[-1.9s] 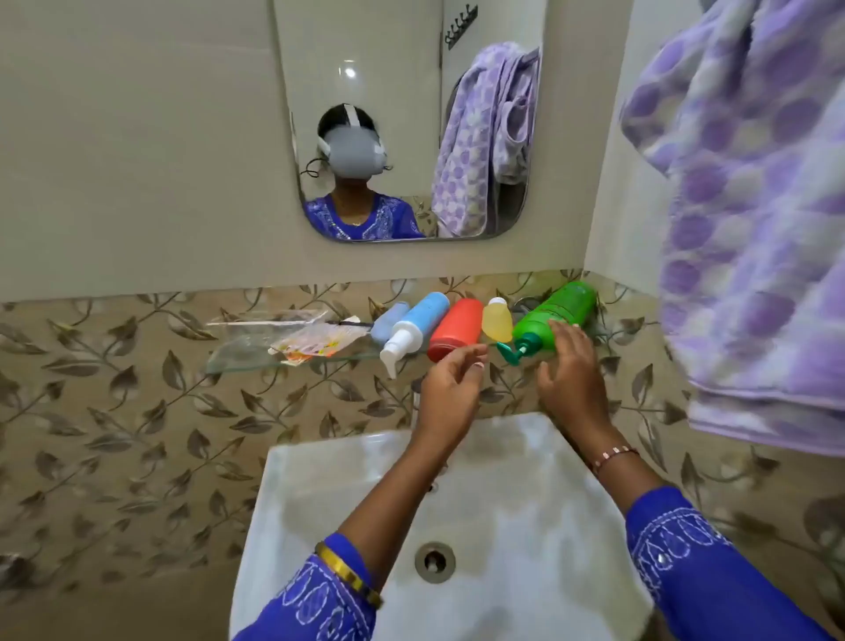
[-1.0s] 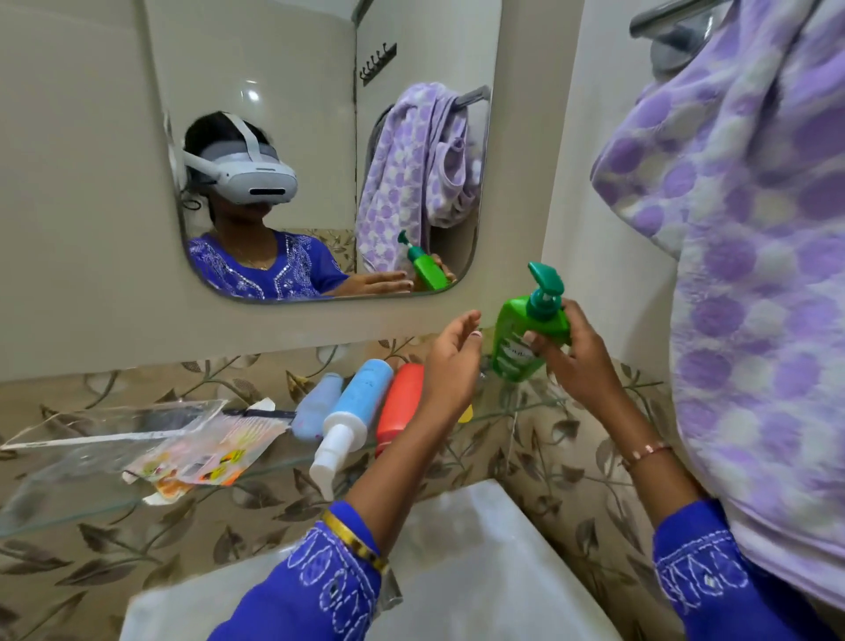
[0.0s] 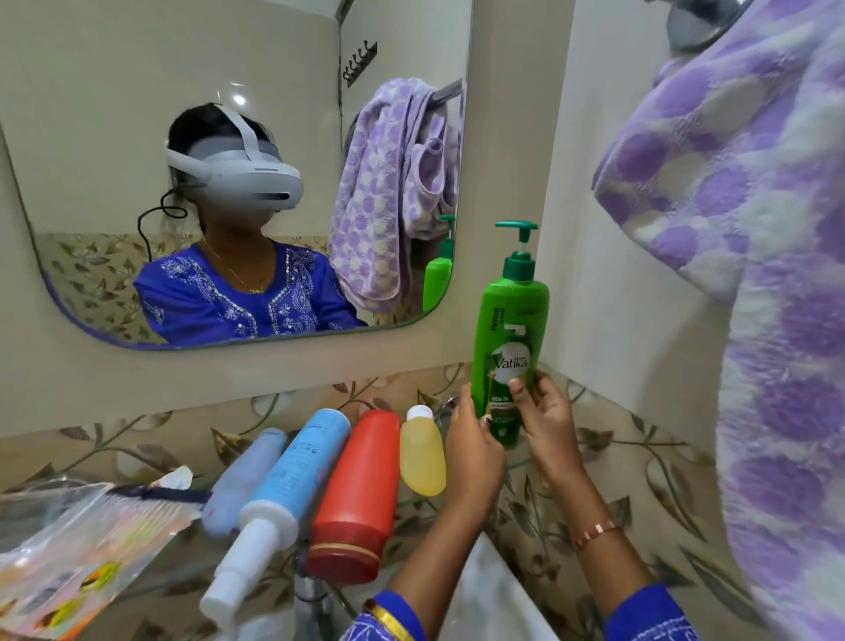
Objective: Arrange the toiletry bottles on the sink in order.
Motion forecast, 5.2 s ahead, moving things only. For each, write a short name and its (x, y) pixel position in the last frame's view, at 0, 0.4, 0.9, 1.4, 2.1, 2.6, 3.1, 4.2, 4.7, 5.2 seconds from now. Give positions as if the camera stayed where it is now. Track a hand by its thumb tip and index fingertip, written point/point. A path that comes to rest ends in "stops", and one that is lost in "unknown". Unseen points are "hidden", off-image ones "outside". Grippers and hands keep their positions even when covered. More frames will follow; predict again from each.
small yellow bottle: (422, 453) (422, 453) (422, 453) (422, 453) (440, 458) (461, 418) (453, 407) (445, 430) stops
red bottle: (358, 492) (358, 492) (358, 492) (358, 492) (358, 492) (358, 492) (358, 492) (358, 492) (358, 499) (401, 392)
left hand: (481, 418)/(481, 375) (480, 422)/(480, 383) (490, 429)/(477, 384) (496, 446)/(494, 396) (423, 442)/(438, 402) (443, 460)/(447, 405) (454, 451)/(441, 400) (444, 480)/(459, 428) (340, 447)/(369, 428) (382, 401)/(380, 364)
right hand: (507, 380)/(508, 370) (502, 416)/(510, 390) (505, 418)/(522, 392) (511, 461)/(521, 430) (450, 474)/(444, 439) (476, 380)/(477, 367) (461, 439)/(470, 417) (428, 514)/(437, 472) (384, 531)/(363, 467) (400, 391)/(407, 382)

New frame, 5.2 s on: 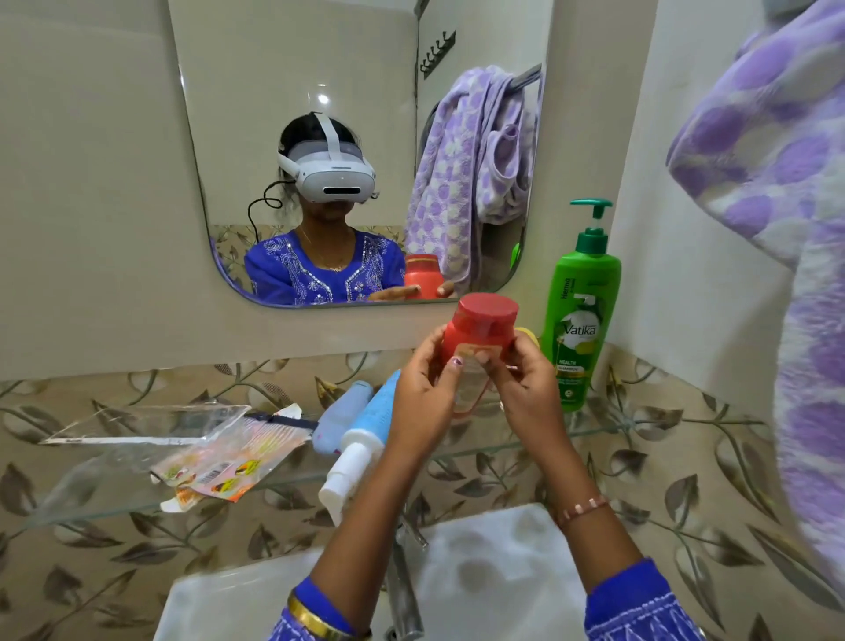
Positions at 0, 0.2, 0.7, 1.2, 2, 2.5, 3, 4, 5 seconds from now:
blue bottle with white pump: (372, 426) (372, 426) (372, 426) (372, 426) (372, 426) (378, 420) (412, 374) (417, 362) (422, 365)
left hand: (457, 358)/(456, 327) (459, 369)/(453, 337) (461, 389)/(447, 355) (464, 400)/(468, 370) (440, 400)/(434, 353) (333, 404)/(350, 380) (388, 399)/(392, 362) (399, 414)/(387, 372) (295, 399)/(303, 361)
right hand: (474, 349)/(480, 342) (477, 329)/(480, 328) (471, 386)/(473, 360) (483, 406)/(489, 376) (447, 451)/(454, 415) (379, 476)/(363, 413) (388, 365)/(411, 333) (419, 429)/(436, 385) (342, 454)/(322, 394)

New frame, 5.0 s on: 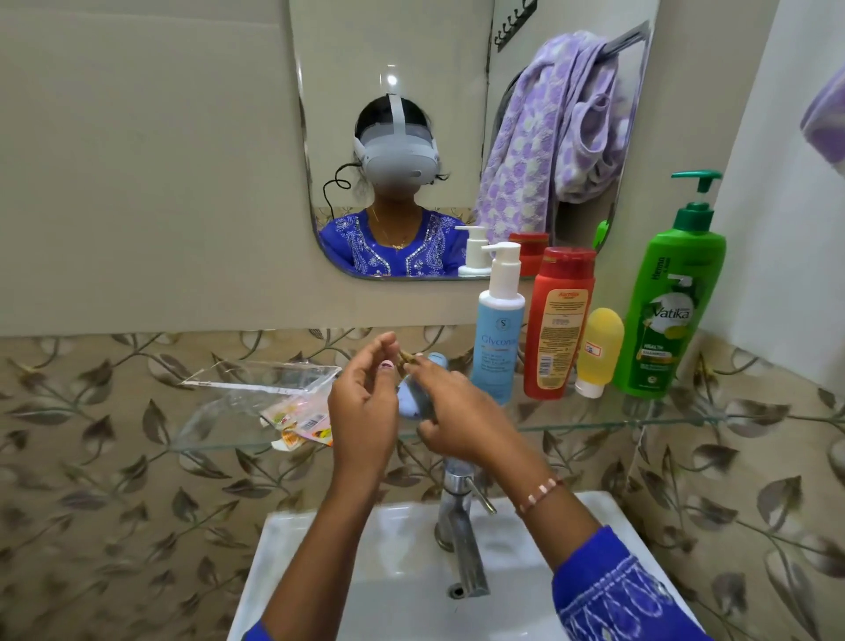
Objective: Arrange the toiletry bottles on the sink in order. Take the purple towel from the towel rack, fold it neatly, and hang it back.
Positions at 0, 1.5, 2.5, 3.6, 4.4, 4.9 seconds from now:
small pale blue bottle: (416, 390) (442, 360) stops
purple polka-dot towel: (826, 122) (826, 122) (826, 122) (826, 122) outside outside
left hand: (383, 362)/(391, 328) (427, 392)/(430, 354) (422, 398)/(419, 360) outside unknown
right hand: (420, 418)/(402, 362) (442, 392)/(449, 361) (452, 409)/(459, 385) unknown

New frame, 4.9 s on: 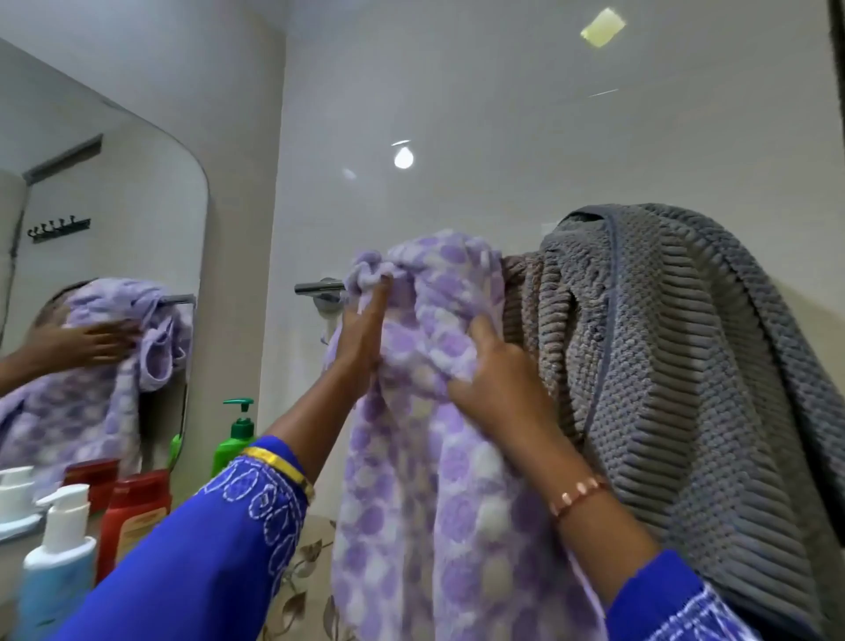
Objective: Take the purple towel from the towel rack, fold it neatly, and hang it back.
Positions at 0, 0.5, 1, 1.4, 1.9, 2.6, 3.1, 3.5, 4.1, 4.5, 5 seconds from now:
purple polka-dot towel: (429, 443) (443, 439) (432, 453) (425, 488) outside outside outside outside outside outside outside
left hand: (395, 268)/(386, 281) (417, 319)/(422, 328) (393, 378)/(407, 388) (417, 370)/(420, 373) (551, 581)/(527, 537) outside outside outside outside outside outside
right hand: (436, 367)/(462, 331) (449, 290)/(480, 291) (400, 320)/(444, 258) (424, 478)/(466, 396) (501, 571)/(529, 500) outside outside outside outside outside outside

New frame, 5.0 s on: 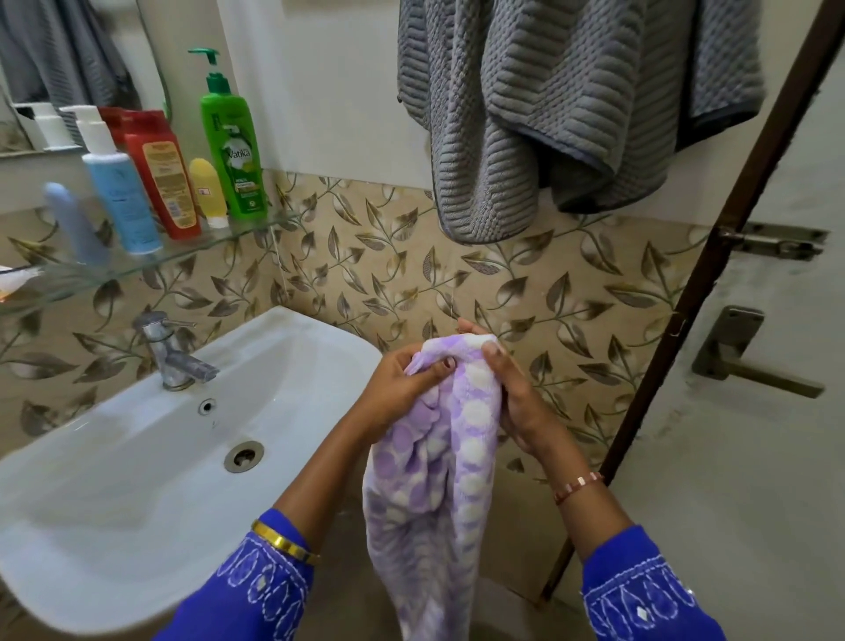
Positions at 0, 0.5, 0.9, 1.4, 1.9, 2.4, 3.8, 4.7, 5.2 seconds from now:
purple polka-dot towel: (433, 469) (423, 442) (447, 483) (447, 455) (442, 486) (452, 477) (445, 515) (452, 513) (394, 467)
left hand: (452, 358)/(452, 360) (392, 316)/(389, 335) (466, 384)/(461, 350) (398, 321)/(403, 342) (482, 391)/(486, 378) (390, 341)/(405, 348) (402, 396)/(413, 386) (434, 382)/(449, 367) (350, 300)/(362, 287)
right hand: (467, 344)/(451, 323) (490, 360)/(492, 364) (459, 358)/(444, 349) (522, 399)/(524, 405) (463, 370)/(486, 384) (512, 357)/(520, 375) (472, 394)/(483, 394) (449, 373)/(447, 359) (449, 460)/(451, 456)

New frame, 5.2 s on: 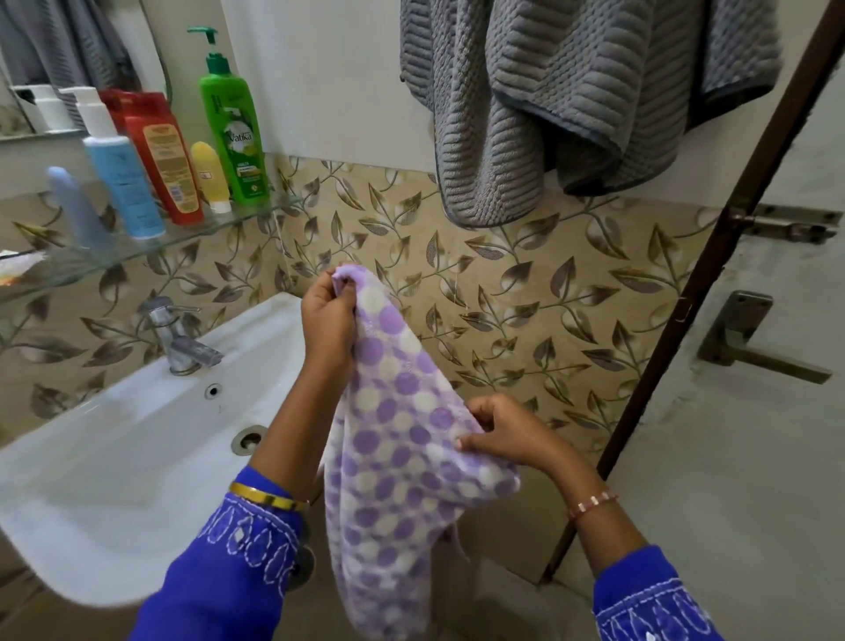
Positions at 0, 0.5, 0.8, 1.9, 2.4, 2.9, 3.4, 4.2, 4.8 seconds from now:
purple polka-dot towel: (396, 449) (413, 418) (465, 419) (460, 398) (442, 406) (411, 447) (456, 447) (425, 469) (425, 447)
left hand: (353, 284)/(365, 271) (306, 305)/(318, 298) (317, 306)/(322, 304) (364, 273)/(376, 264) (411, 278)/(411, 279) (430, 296)/(442, 294) (435, 323)/(446, 300) (409, 319)/(405, 334) (359, 290)/(373, 283)
right hand: (451, 443)/(453, 439) (544, 359)/(544, 357) (572, 290)/(571, 301) (558, 254)/(566, 246) (513, 269)/(515, 271) (435, 316)/(456, 313) (462, 305)/(459, 303) (433, 331)/(442, 322) (484, 363)/(480, 357)

